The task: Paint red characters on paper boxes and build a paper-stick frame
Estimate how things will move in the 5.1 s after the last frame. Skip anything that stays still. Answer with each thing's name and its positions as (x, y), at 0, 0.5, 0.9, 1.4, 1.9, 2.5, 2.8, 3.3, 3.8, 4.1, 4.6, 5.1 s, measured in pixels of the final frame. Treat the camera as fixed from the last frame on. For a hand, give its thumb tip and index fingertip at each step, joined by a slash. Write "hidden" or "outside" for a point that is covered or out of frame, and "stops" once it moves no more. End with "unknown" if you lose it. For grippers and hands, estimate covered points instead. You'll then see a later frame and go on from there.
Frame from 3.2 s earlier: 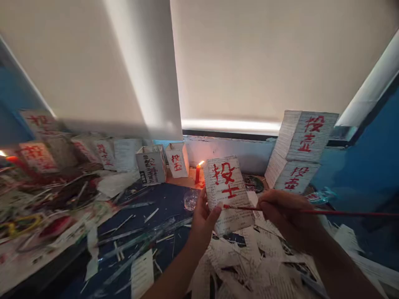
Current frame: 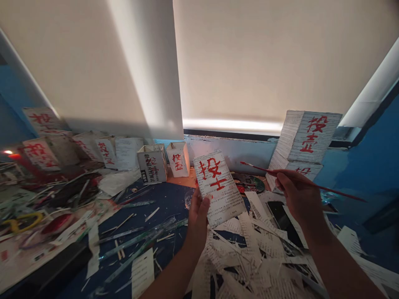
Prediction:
long red paintbrush: (300, 181) (293, 197) (292, 199) (299, 198) (309, 196) (308, 203) (311, 203) (313, 202) (310, 205) (306, 209) stops
right hand: (278, 175)/(274, 172) (262, 199)/(260, 195) (260, 201)/(255, 198) (264, 199)/(260, 197) (271, 196)/(267, 194) (269, 204)/(264, 201) (271, 202)/(267, 201) (275, 201)/(271, 199) (272, 204)/(267, 202) (264, 207)/(256, 203) (264, 208)/(257, 205) (271, 208)/(268, 206)

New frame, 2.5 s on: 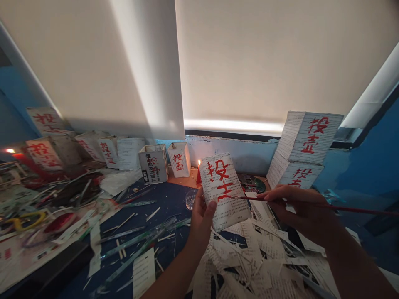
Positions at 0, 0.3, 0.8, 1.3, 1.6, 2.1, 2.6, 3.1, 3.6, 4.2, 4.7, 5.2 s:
long red paintbrush: (312, 205) (315, 205) (317, 204) (314, 207) (310, 211) (311, 211) (309, 209) (311, 212) (311, 211) (315, 211) stops
right hand: (271, 205)/(266, 202) (273, 203)/(269, 202) (277, 202)/(274, 200) (274, 205)/(270, 204) (266, 208)/(258, 204) (266, 210)/(259, 206) (273, 209)/(270, 207) (271, 213)/(265, 210) (271, 213)/(265, 210) (277, 211)/(272, 210) (276, 214)/(271, 212) (277, 215)/(270, 213)

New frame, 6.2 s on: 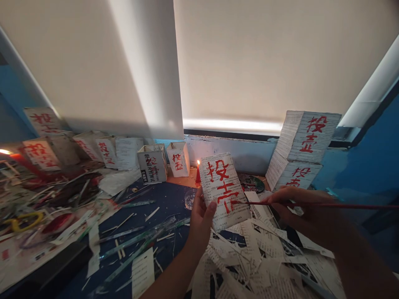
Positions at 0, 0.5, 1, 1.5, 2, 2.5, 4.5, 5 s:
long red paintbrush: (315, 205) (315, 204) (312, 211) (311, 215) (312, 216) (312, 218) (310, 222) (319, 217)
right hand: (276, 206)/(269, 203) (276, 205)/(269, 203) (275, 214)/(268, 211) (270, 216)/(261, 212) (271, 218)/(262, 214) (272, 219)/(264, 216) (274, 220)/(264, 219) (289, 217)/(279, 214)

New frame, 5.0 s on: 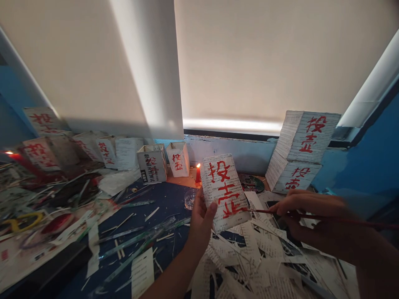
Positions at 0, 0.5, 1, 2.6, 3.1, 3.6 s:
paper box with red characters: (226, 193) (226, 194) (234, 200) hidden (244, 137) (272, 154)
long red paintbrush: (318, 218) (312, 223) (390, 236) (354, 283) (358, 288) (363, 284)
left hand: (214, 201)/(207, 186) (215, 202)/(208, 186) (222, 209)/(215, 190) unknown
right hand: (288, 218)/(278, 214) (281, 220)/(275, 219) (333, 198)/(308, 185) (324, 263)/(310, 253) (322, 257)/(310, 252) (332, 257)/(317, 258)

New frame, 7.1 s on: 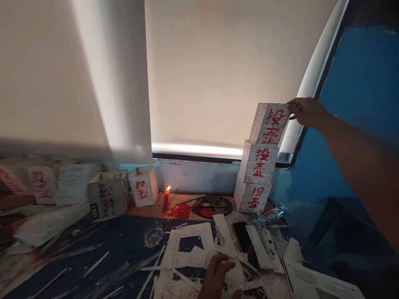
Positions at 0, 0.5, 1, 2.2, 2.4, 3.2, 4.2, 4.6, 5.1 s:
paper box with red characters: (269, 125) (294, 129) (325, 135) (279, 195) (280, 194) (275, 193) stops
long red paintbrush: (295, 112) (326, 122) (366, 134) (297, 198) (296, 197) (292, 195) outside outside outside

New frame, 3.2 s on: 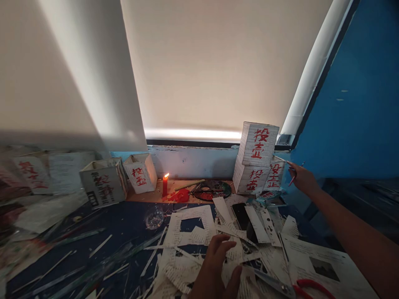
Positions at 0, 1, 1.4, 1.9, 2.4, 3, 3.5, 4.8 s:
long red paintbrush: (292, 175) (222, 283) (219, 284) (216, 285) (213, 217) (188, 200) stops
left hand: (237, 268)/(238, 247) (203, 223)/(202, 228) (218, 237)/(213, 247) (219, 241)/(216, 247) (202, 227)/(203, 236) (197, 227)/(200, 239) (203, 229)/(204, 242) (208, 229)/(208, 239)
right hand: (286, 170)/(286, 166) (229, 278)/(208, 270) (223, 278)/(210, 273) outside/(207, 289) (216, 215)/(207, 214) (189, 209)/(190, 201) (227, 206)/(228, 205) (239, 224)/(252, 217)

